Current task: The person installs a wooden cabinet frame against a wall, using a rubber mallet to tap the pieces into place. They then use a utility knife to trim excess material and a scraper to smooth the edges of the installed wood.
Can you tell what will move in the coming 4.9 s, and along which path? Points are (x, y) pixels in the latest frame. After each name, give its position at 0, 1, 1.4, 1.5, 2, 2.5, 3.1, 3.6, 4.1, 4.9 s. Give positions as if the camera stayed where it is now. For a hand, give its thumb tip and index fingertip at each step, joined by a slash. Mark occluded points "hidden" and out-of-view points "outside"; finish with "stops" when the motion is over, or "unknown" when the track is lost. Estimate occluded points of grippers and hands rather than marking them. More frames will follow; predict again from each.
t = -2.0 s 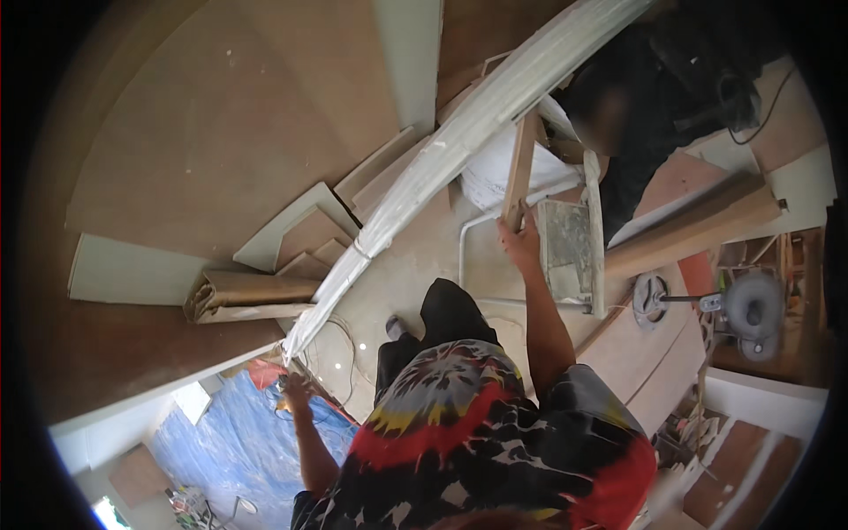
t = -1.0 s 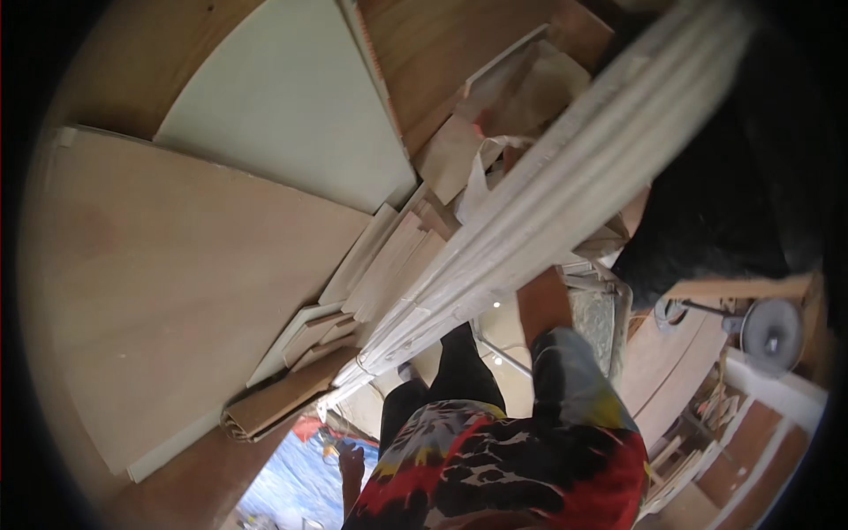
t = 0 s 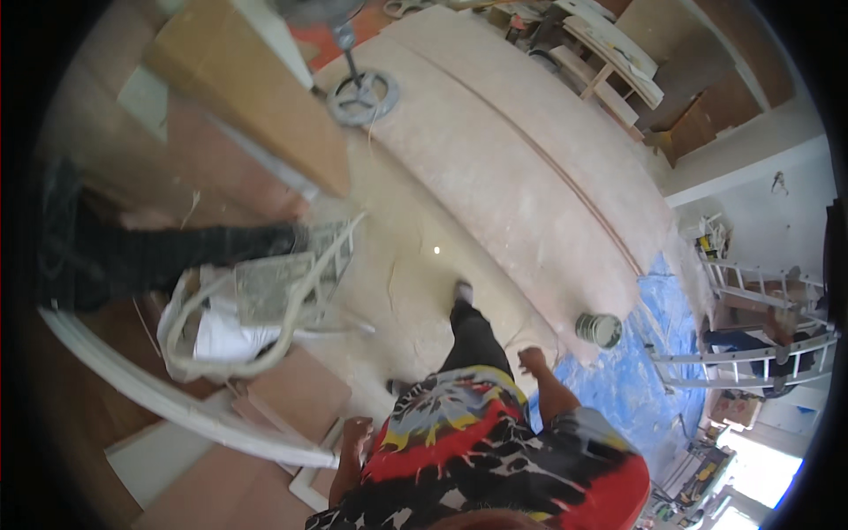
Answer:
left hand: (373, 423)/(371, 424) (429, 81)/(427, 93) outside outside outside outside outside outside outside outside
right hand: (517, 351)/(519, 354) (515, 115)/(514, 123) (525, 90)/(525, 96) (519, 73)/(518, 78) (464, 11)/(464, 16) (424, 4)/(426, 6) outside outside outside outside

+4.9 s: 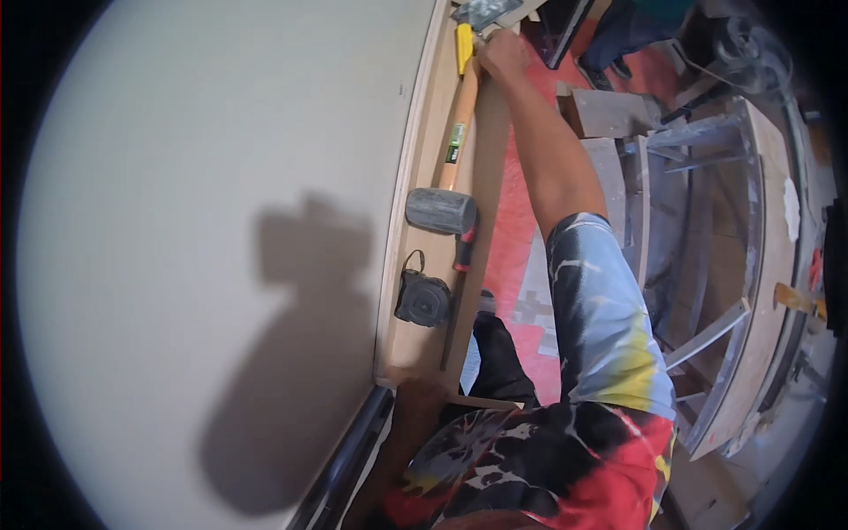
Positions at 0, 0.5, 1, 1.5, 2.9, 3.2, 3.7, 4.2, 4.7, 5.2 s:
red-handled scissors: hidden (487, 34) (471, 369) (448, 451) (457, 418) (451, 389) (442, 393) (454, 390) stops
left hand: (445, 399)/(443, 396) (450, 394)/(445, 390) (438, 385)/(434, 363) (441, 452)/(448, 440) (453, 424)/(455, 417) (452, 369)/(450, 355) (450, 360)/(447, 346) (455, 359)/(453, 346) (455, 357)/(450, 342) (453, 360)/(450, 348)
right hand: (479, 42)/(488, 42) (512, 33)/(519, 31) (530, 344)/(523, 347) (483, 463)/(487, 444) (449, 426)/(466, 412) (438, 406)/(444, 386) (434, 405)/(443, 380) (446, 405)/(453, 375) (450, 397)/(454, 371) (447, 398)/(451, 372)

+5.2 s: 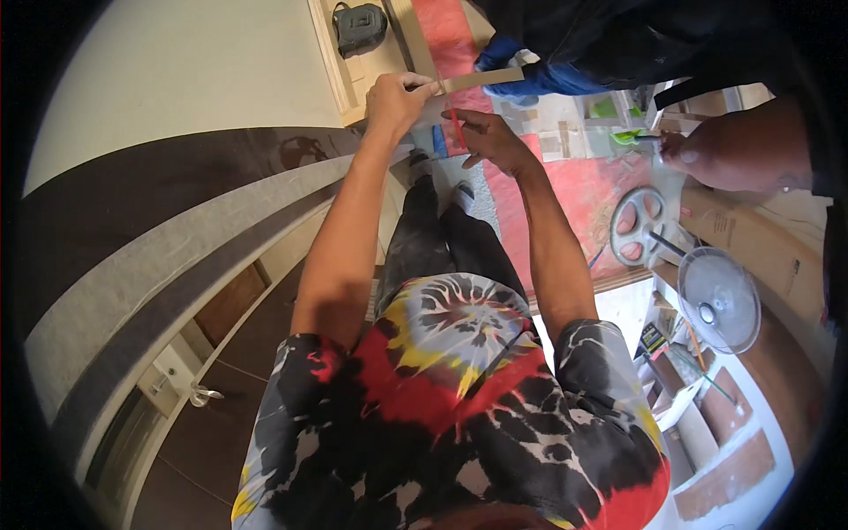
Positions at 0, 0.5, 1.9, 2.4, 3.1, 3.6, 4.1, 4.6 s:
red-handled scissors: (454, 122) (458, 120) (456, 116) (458, 119) (547, 155) (741, 69) stops
piece of wood-grain edge banding: (484, 78) (484, 78) (484, 78) (484, 78) (666, 35) (723, 37) (730, 33) (730, 33)
left hand: (435, 86)/(426, 85) (436, 87)/(428, 85) (437, 88)/(431, 86) (438, 89)/(432, 86) (432, 109)/(436, 104) (429, 111)/(427, 109) (441, 113)/(437, 111) (450, 113)/(447, 109)
right hand: (452, 129)/(444, 115) (455, 137)/(445, 121) (453, 132)/(444, 118) (454, 134)/(446, 121) (546, 167)/(547, 159) (740, 75)/(741, 76) (713, 60)/(719, 57) (411, 6)/(401, 4)

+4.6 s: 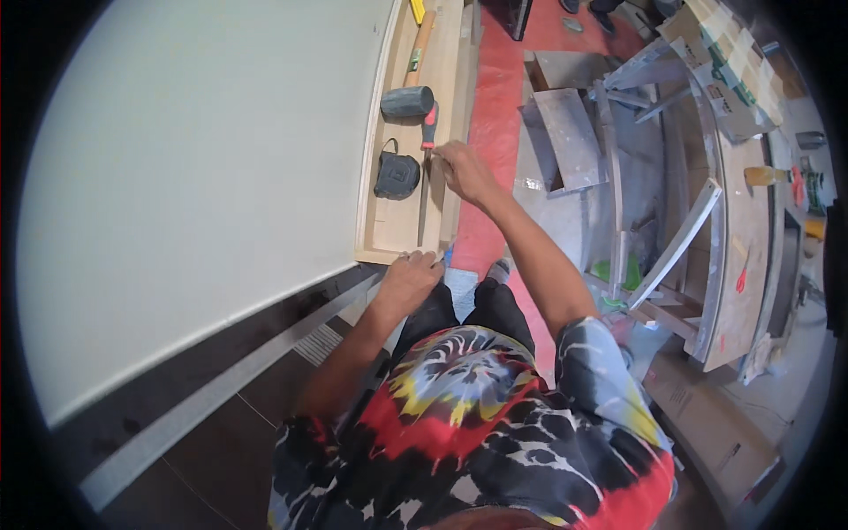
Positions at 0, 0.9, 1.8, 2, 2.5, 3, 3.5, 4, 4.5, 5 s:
yellow utility knife: (417, 9) (417, 9) (465, 49) (478, 185) (456, 264) (465, 276) (454, 280) (461, 282) (466, 276) (487, 235)
left hand: (431, 277)/(432, 272) (439, 277)/(435, 266) (438, 276)/(430, 266) (433, 275)/(426, 261) (424, 263)/(429, 255) (428, 261)/(429, 254) (438, 264)/(440, 251) (441, 265)/(444, 251) (441, 257)/(444, 242) (441, 272)/(450, 269)
right hand: (444, 163)/(438, 156) (421, 14)/(429, 8) (463, 60)/(460, 45) (471, 198)/(470, 189) (443, 271)/(448, 268) (453, 273)/(455, 274) (448, 284)/(456, 289) (454, 277)/(453, 275) (461, 264)/(456, 267) (485, 238)/(483, 233)

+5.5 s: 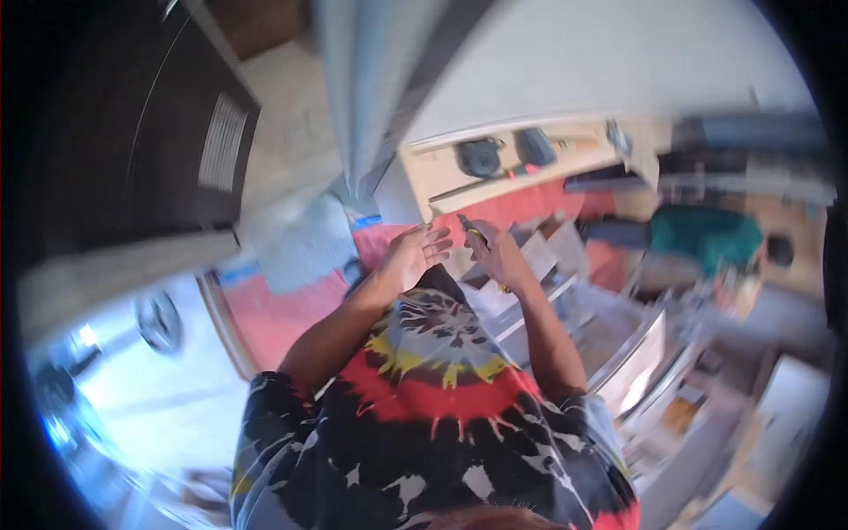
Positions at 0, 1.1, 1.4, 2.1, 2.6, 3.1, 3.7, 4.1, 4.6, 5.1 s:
yellow utility knife: (477, 238) (436, 214) (438, 207) (459, 181) (460, 188) (460, 188) (458, 195) (464, 185) stops
left hand: (423, 223)/(436, 223) (426, 197)/(441, 193) (426, 194)/(442, 192) (442, 171)/(457, 170) (445, 172)/(459, 172) (440, 176)/(455, 177) (432, 182)/(450, 180) (430, 183)/(448, 180) (429, 185)/(444, 182) (427, 189)/(439, 183)
right hand: (471, 235)/(470, 230) (438, 213)/(443, 204) (439, 206)/(445, 196) (469, 179)/(469, 172) (465, 189)/(475, 179) (469, 190)/(474, 182) (468, 195)/(471, 187) (478, 187)/(474, 181) (485, 187)/(474, 181) (473, 191)/(474, 183)

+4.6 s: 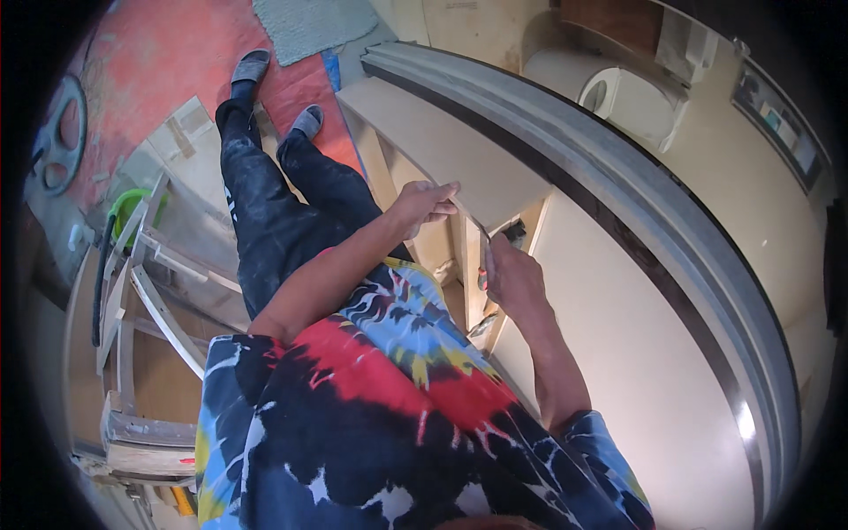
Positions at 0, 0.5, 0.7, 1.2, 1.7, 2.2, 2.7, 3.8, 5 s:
yellow utility knife: (490, 241) (477, 228) (476, 278) (478, 254) (471, 199) (475, 209) stops
metal file with red and black handle: (482, 276) (482, 276) (482, 276) (482, 276) (482, 276) (482, 276) (482, 276) (432, 285) (466, 190)
left hand: (456, 184)/(453, 195) (444, 177)/(445, 186) (439, 179)/(436, 190) (455, 188)/(434, 182) (398, 103)/(384, 129) (394, 93)/(376, 123) (409, 103)/(398, 133) (427, 135)/(427, 132) (418, 146)/(420, 146)
right hand: (490, 262)/(497, 252) (475, 245)/(483, 244) (478, 287)/(485, 287) (476, 256)/(484, 242) (446, 181)/(463, 163) (465, 295)/(463, 295) (460, 266)/(469, 265) (363, 234)/(364, 233) (430, 144)/(401, 138)

